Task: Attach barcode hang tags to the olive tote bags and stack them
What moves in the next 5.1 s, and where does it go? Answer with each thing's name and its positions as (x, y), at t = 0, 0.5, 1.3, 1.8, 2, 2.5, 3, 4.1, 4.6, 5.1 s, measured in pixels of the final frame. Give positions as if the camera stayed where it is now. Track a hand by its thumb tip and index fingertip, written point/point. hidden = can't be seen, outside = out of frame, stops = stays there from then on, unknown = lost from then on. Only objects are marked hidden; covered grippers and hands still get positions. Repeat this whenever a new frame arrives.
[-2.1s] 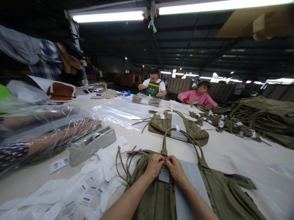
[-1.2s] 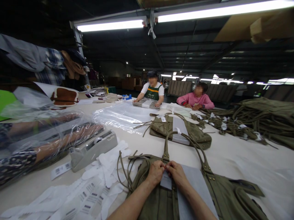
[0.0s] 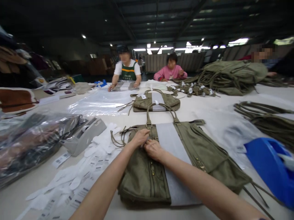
white hang tag with red print: hidden hidden (234, 160) (234, 160) (234, 160) (234, 159) (258, 163) (219, 158) (213, 157) (203, 162)
left hand: (145, 135)/(148, 132) (145, 141)/(148, 135) (160, 151)/(160, 144) (160, 153)/(159, 147) (159, 152)/(159, 147) (159, 153)/(159, 147) (159, 153)/(159, 146) (196, 157)/(198, 154) (190, 165)/(188, 165) (166, 148)/(168, 149)
right hand: (145, 148)/(144, 148) (225, 146)/(218, 142) (229, 160)/(232, 158) (234, 167)/(238, 164) (234, 164)/(238, 162) (242, 166)/(235, 162) (265, 168)/(258, 164) (233, 162)/(229, 159) (223, 160)/(221, 157) (212, 165)/(210, 159)

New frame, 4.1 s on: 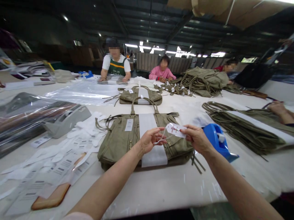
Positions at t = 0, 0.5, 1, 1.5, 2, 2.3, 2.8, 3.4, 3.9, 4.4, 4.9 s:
white hang tag with red print: (175, 130) (173, 131) (167, 135) (152, 138) (149, 133) (148, 131) (146, 128) (143, 126) stops
left hand: (161, 130)/(164, 130) (158, 137)/(157, 138) (143, 127)/(144, 128) (144, 128)/(146, 130) (135, 127)/(136, 128) (128, 115)/(129, 116) (131, 115)/(132, 114) stops
right hand: (181, 130)/(182, 131) (178, 131)/(178, 131) (172, 136)/(173, 134) (159, 132)/(157, 125) (136, 128)/(138, 132) (136, 118)/(137, 120) (136, 116)/(136, 116) (135, 115)/(135, 115) (133, 114)/(132, 114) stops

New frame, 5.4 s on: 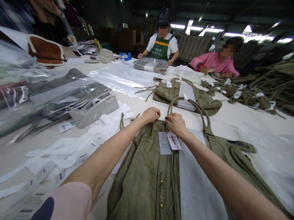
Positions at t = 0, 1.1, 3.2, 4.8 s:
white hang tag with red print: (174, 141) (174, 140) (166, 132) (154, 127)
left hand: (158, 117)/(160, 117) (158, 117)/(160, 117) (165, 126)/(164, 124) (158, 134)/(159, 131)
right hand: (167, 120)/(165, 119) (165, 120)/(163, 121) (170, 131)/(168, 128) (173, 129)/(172, 126)

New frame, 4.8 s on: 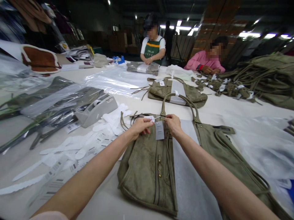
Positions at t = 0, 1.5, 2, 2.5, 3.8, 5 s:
olive tote bag with white band: (186, 165) (183, 157) (188, 163) (191, 170) (203, 195) hidden
grey rectangular hang tag: (159, 130) (180, 151) (175, 150) (169, 151) (177, 165) hidden
white hang tag with red print: (150, 120) (205, 200) (187, 192) (171, 186) (177, 197) hidden
left hand: (153, 124)/(154, 122) (142, 163)/(137, 166) (136, 171)/(133, 169) (137, 171)/(136, 168) (145, 172)/(144, 168) unknown
right hand: (166, 120)/(165, 118) (267, 183)/(268, 191) (259, 192)/(254, 192) (257, 190)/(249, 191) (254, 183)/(253, 184) unknown

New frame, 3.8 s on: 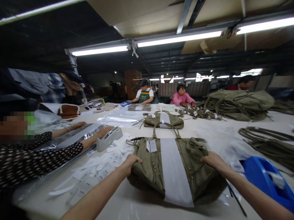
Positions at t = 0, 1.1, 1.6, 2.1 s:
olive tote bag with white band: (174, 168) (176, 108) (164, 94) (165, 113)
grey rectangular hang tag: (153, 145) (156, 95) (153, 86) (165, 109)
white hang tag with red print: (148, 146) (150, 94) (149, 86) (162, 110)
left hand: (142, 162)/(142, 161) (138, 105)/(131, 98) unknown
right hand: (202, 160)/(203, 161) (219, 103)/(225, 94) (192, 89)/(196, 91) (187, 147)/(186, 147)

